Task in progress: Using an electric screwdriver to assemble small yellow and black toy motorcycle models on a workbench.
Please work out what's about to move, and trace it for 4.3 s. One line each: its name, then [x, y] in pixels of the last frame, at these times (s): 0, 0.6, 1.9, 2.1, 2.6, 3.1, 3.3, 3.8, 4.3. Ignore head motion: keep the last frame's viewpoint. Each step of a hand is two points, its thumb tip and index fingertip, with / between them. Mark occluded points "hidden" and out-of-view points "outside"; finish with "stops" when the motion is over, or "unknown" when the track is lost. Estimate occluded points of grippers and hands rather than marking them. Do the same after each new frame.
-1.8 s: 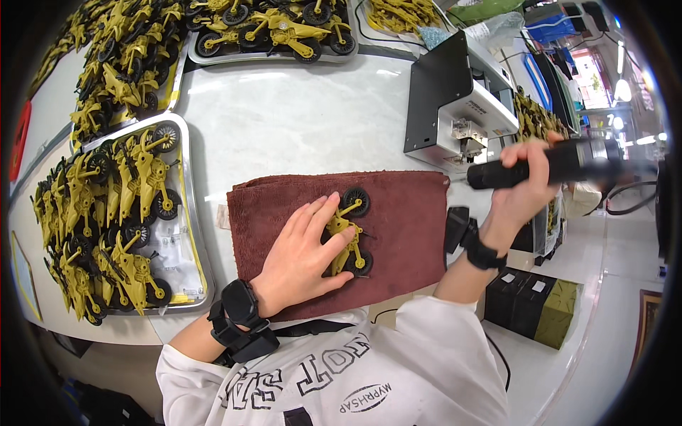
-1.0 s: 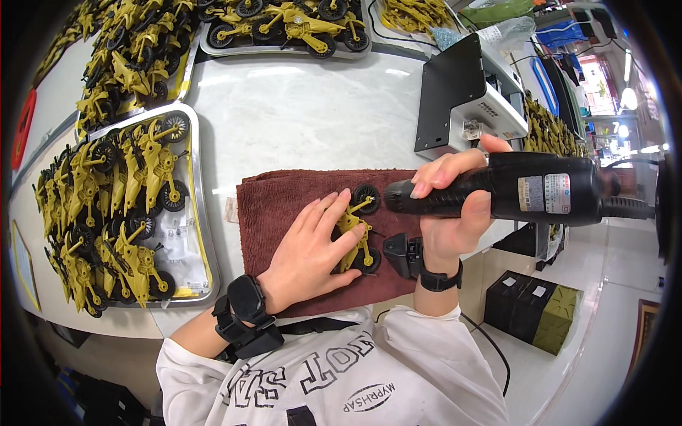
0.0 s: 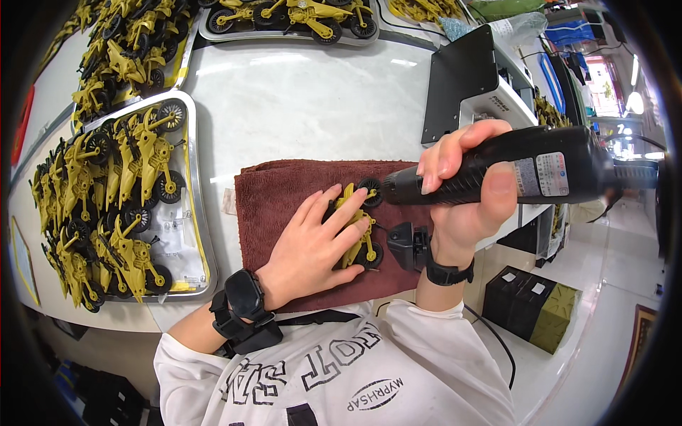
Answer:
black electric screwdriver: [496, 170] [587, 229] [476, 265] [467, 270] [486, 277] [503, 213] [511, 222] [509, 209] [508, 228]
yellow and black toy motorcycle: [357, 225] [361, 227] [355, 225] [354, 225] [358, 226] [350, 236] [303, 295] hidden hidden
left hand: [356, 267]/[366, 223] [356, 268]/[368, 228] [354, 264]/[359, 235] [355, 263]/[358, 233] [357, 264]/[366, 229] [348, 270]/[367, 225] [301, 351]/[276, 293] [159, 362]/[137, 351] [175, 180]/[152, 146]
right hand: [512, 173]/[466, 131] [637, 284]/[625, 191] [496, 358]/[467, 197] [459, 357]/[438, 205] [491, 357]/[507, 236] [536, 222]/[513, 172] [543, 229]/[527, 183] [548, 211]/[530, 176] [539, 233]/[525, 193]

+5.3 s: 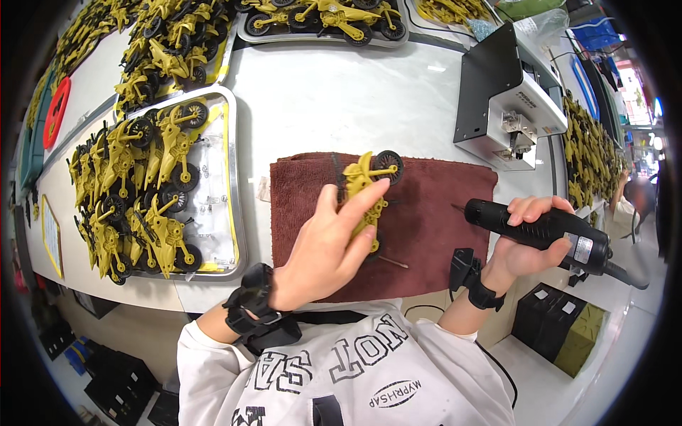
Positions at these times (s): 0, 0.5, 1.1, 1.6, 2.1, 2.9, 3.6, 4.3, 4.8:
black electric screwdriver: [536, 230] [536, 229] [536, 231] [536, 232] [538, 228] [605, 153] [493, 298] [482, 266] [512, 270]
yellow and black toy motorcycle: [364, 200] [369, 204] [386, 205] [378, 203] [381, 203] [379, 209] stops
left hand: [366, 233]/[381, 182] [361, 260]/[387, 203] [372, 268]/[389, 205] [365, 258]/[373, 209] [368, 260]/[388, 191] [372, 263]/[385, 206] [369, 259]/[388, 204] [371, 256]/[390, 205] [370, 262]/[392, 206]
right hand: [570, 248]/[558, 194] [572, 250]/[560, 194] [575, 251]/[561, 193] [575, 252]/[562, 193] [576, 250]/[562, 191] [646, 152]/[619, 116] [518, 393]/[531, 282] [512, 366]/[489, 209] [558, 357]/[545, 220]

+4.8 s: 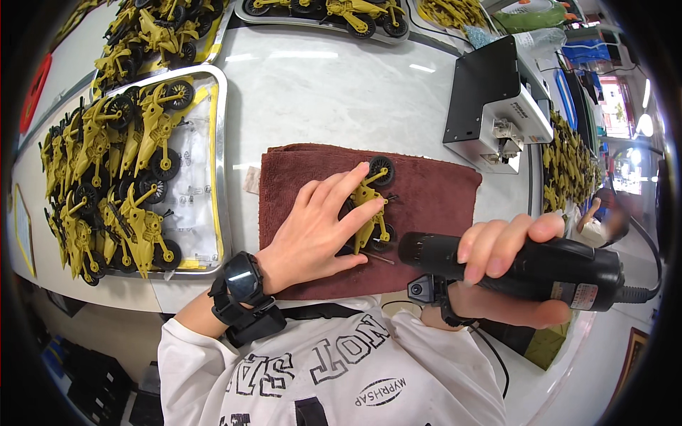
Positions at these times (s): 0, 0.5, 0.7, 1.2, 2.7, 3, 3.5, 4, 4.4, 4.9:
black electric screwdriver: [511, 266] [508, 273] [500, 277] [484, 273] [505, 268] [507, 272] [498, 264] [524, 276] [538, 302] [541, 296]
yellow and black toy motorcycle: [368, 207] [369, 207] [371, 207] [370, 206] [369, 206] [370, 206] [370, 203] [371, 206] [406, 203] [396, 189]
left hand: [356, 257]/[383, 202] [355, 255]/[382, 216] [357, 255]/[385, 221] [354, 256]/[384, 220] [368, 251]/[371, 234] [374, 258]/[376, 231] [366, 266]/[367, 237] [363, 247]/[382, 187] [378, 230]/[423, 198] [397, 179]/[394, 147]
right hand: [554, 341]/[542, 222] [552, 340]/[538, 238] [531, 352]/[522, 237] [505, 366]/[498, 237] [581, 313]/[571, 232] [577, 317]/[573, 244] [576, 293]/[565, 233] [581, 325]/[583, 261] [573, 341]/[582, 292] [573, 326]/[576, 279]

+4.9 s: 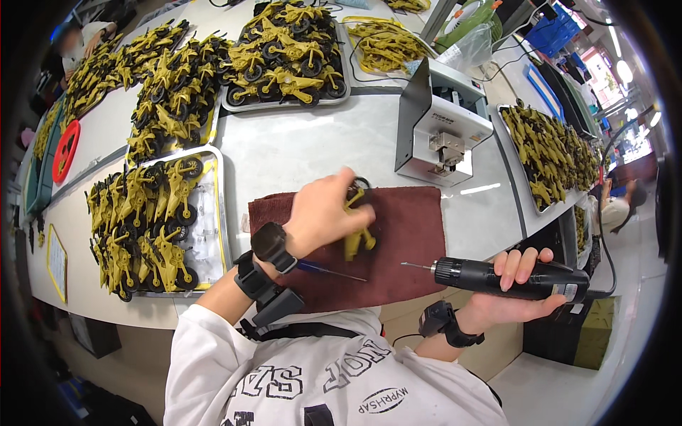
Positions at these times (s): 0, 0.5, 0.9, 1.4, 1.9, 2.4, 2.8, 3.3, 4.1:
black electric screwdriver: [511, 279] [481, 253] [436, 249] [415, 248] [410, 254] [529, 196] [491, 183] [516, 130] [499, 190]
yellow and black toy motorcycle: [356, 216] [340, 231] [342, 233] [343, 233] [341, 234] [342, 235] [341, 237] [347, 240] [346, 239]
left hand: [355, 208]/[349, 183] [336, 254]/[353, 218] [342, 258]/[360, 231] [342, 254]/[361, 230] [340, 255]/[360, 230] [335, 251]/[359, 231] [350, 260]/[356, 232] [368, 291]/[369, 240] [365, 286]/[375, 243]
right hand: [565, 301]/[548, 249] [540, 286]/[514, 223] [470, 307]/[459, 225] [427, 318]/[432, 224] [412, 324]/[424, 235] [598, 221]/[558, 149] [558, 191]/[514, 140] [545, 96]/[527, 91] [524, 188]/[526, 132]

